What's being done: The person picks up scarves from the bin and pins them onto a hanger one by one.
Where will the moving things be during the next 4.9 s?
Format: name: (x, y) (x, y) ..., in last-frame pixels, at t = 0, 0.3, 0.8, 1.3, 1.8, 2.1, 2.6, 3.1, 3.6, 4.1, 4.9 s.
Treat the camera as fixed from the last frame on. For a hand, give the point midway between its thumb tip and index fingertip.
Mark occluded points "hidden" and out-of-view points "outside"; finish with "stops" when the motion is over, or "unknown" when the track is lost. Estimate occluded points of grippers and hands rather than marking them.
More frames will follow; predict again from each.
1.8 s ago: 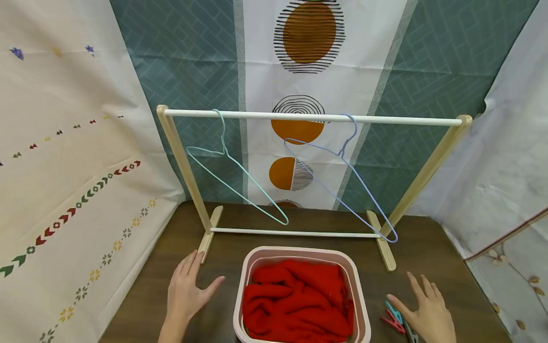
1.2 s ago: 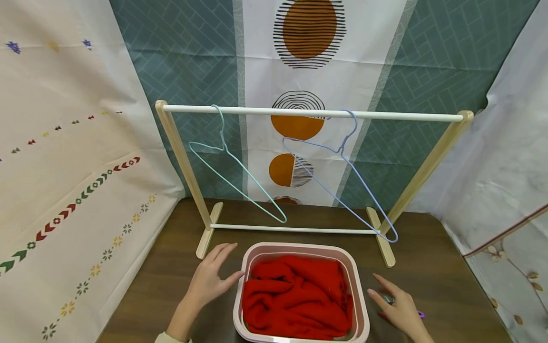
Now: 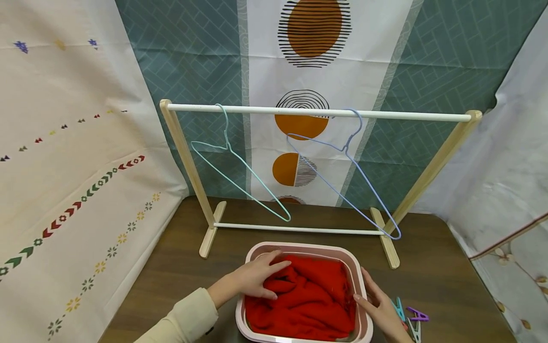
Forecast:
red scarf: (300, 297) (300, 298) (301, 297) (300, 295) (301, 293) (301, 294) (302, 297) (302, 297) (303, 288) (296, 279) (276, 270)
left hand: (281, 281) (281, 281) (276, 271) (274, 258) (276, 264) (274, 274) (279, 280) (283, 286) (282, 265) (278, 247) (244, 210)
right hand: (356, 282) (355, 281) (355, 282) (355, 282) (356, 282) (356, 282) (355, 282) (356, 282) (356, 282) (357, 283) (354, 267)

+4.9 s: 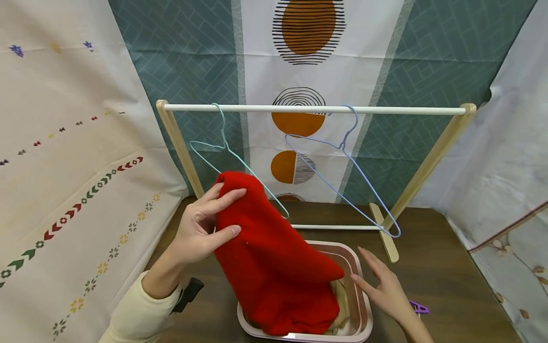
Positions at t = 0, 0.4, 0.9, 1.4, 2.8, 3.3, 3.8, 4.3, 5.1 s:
red scarf: (272, 265) (265, 264) (263, 265) (263, 265) (265, 237) (240, 194) (254, 225) (262, 221) (262, 214)
mint green wire hanger: (236, 169) (236, 169) (236, 169) (236, 170) (274, 161) (281, 161) (290, 173) (295, 173) (265, 199)
left hand: (241, 208) (223, 210) (221, 211) (225, 212) (233, 158) (217, 129) (227, 141) (261, 158) (257, 121)
right hand: (352, 262) (322, 224) (289, 205) (264, 196) (314, 203) (322, 203) (328, 214) (337, 221) (333, 250)

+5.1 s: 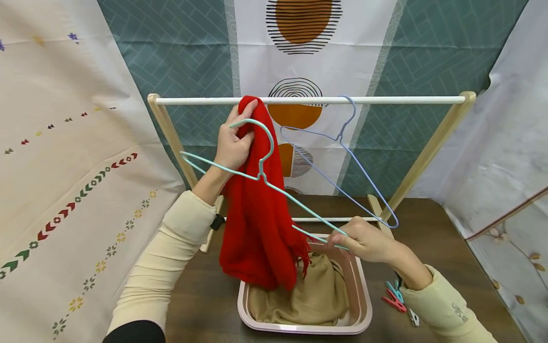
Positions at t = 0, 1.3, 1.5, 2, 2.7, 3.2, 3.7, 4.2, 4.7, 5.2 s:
red scarf: (259, 210) (255, 249) (256, 250) (270, 245) (278, 247) (284, 235) (289, 229) (289, 225) (292, 229) (292, 234)
mint green wire hanger: (261, 195) (275, 196) (274, 196) (277, 196) (277, 194) (285, 181) (294, 173) (307, 165) (312, 168) (299, 181)
left hand: (252, 115) (289, 236) (285, 233) (286, 196) (288, 194) (237, 194) (226, 200) (225, 213) (234, 244) (224, 208)
right hand: (331, 245) (340, 241) (340, 239) (344, 241) (347, 235) (358, 222) (363, 207) (376, 197) (386, 190) (376, 204)

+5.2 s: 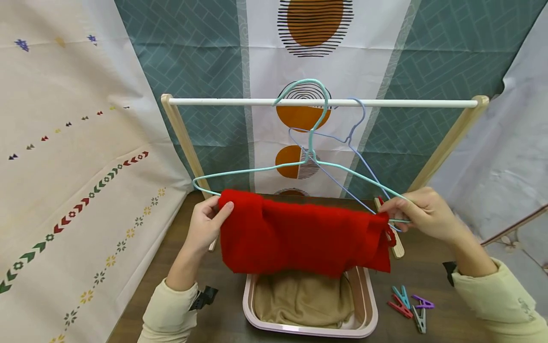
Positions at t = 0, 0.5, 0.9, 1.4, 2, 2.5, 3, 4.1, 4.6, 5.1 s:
red scarf: (300, 235) (293, 223) (293, 231) (299, 230) (291, 242) (295, 241) (300, 238) (293, 251) (299, 245) (305, 247)
mint green wire hanger: (308, 183) (316, 165) (316, 170) (313, 179) (308, 197) (309, 191) (309, 181) (285, 180) (294, 183) (302, 185)
left hand: (232, 207) (242, 212) (223, 214) (222, 201) (218, 201) (216, 196) (213, 198) (314, 219) (279, 215) (218, 209)
right hand: (386, 207) (381, 199) (388, 202) (389, 209) (378, 230) (392, 225) (396, 204) (369, 198) (382, 204) (389, 206)

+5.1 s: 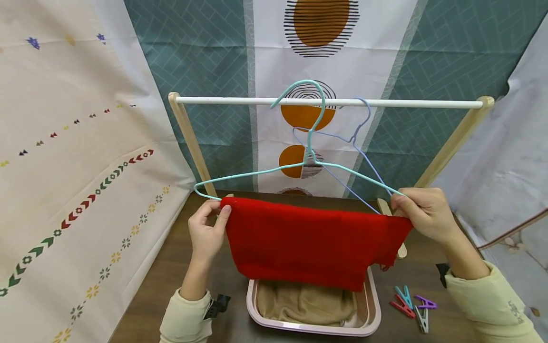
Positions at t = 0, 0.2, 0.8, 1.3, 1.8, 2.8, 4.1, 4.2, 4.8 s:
red scarf: (310, 245) (309, 243) (309, 248) (306, 257) (306, 259) (300, 258) stops
mint green wire hanger: (307, 184) (313, 184) (316, 189) (318, 198) (318, 202) (309, 200) stops
red clothespin: (403, 307) (403, 307) (403, 307) (403, 307) (403, 307) (403, 307) (402, 307) (403, 306) (409, 293)
left hand: (224, 206) (220, 206) (221, 187) (230, 194) (234, 205) (228, 202) stops
right hand: (394, 205) (400, 206) (404, 209) (395, 218) (393, 218) (413, 278) (393, 301) (395, 302) (401, 287)

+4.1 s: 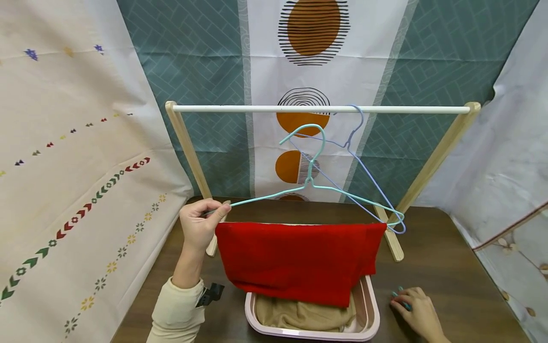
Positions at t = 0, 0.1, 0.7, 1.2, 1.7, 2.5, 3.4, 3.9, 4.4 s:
mint green wire hanger: (306, 203) (306, 203) (306, 203) (307, 202) (307, 202) (309, 196) (314, 196) (320, 200) (319, 203)
red clothespin: (399, 309) (400, 308) (406, 293) (400, 277) (391, 257) (329, 233) (282, 216) (259, 218) (250, 223)
right hand: (391, 304) (393, 305) (398, 289) (401, 274) (392, 262) (333, 231) (278, 216) (256, 215) (241, 218)

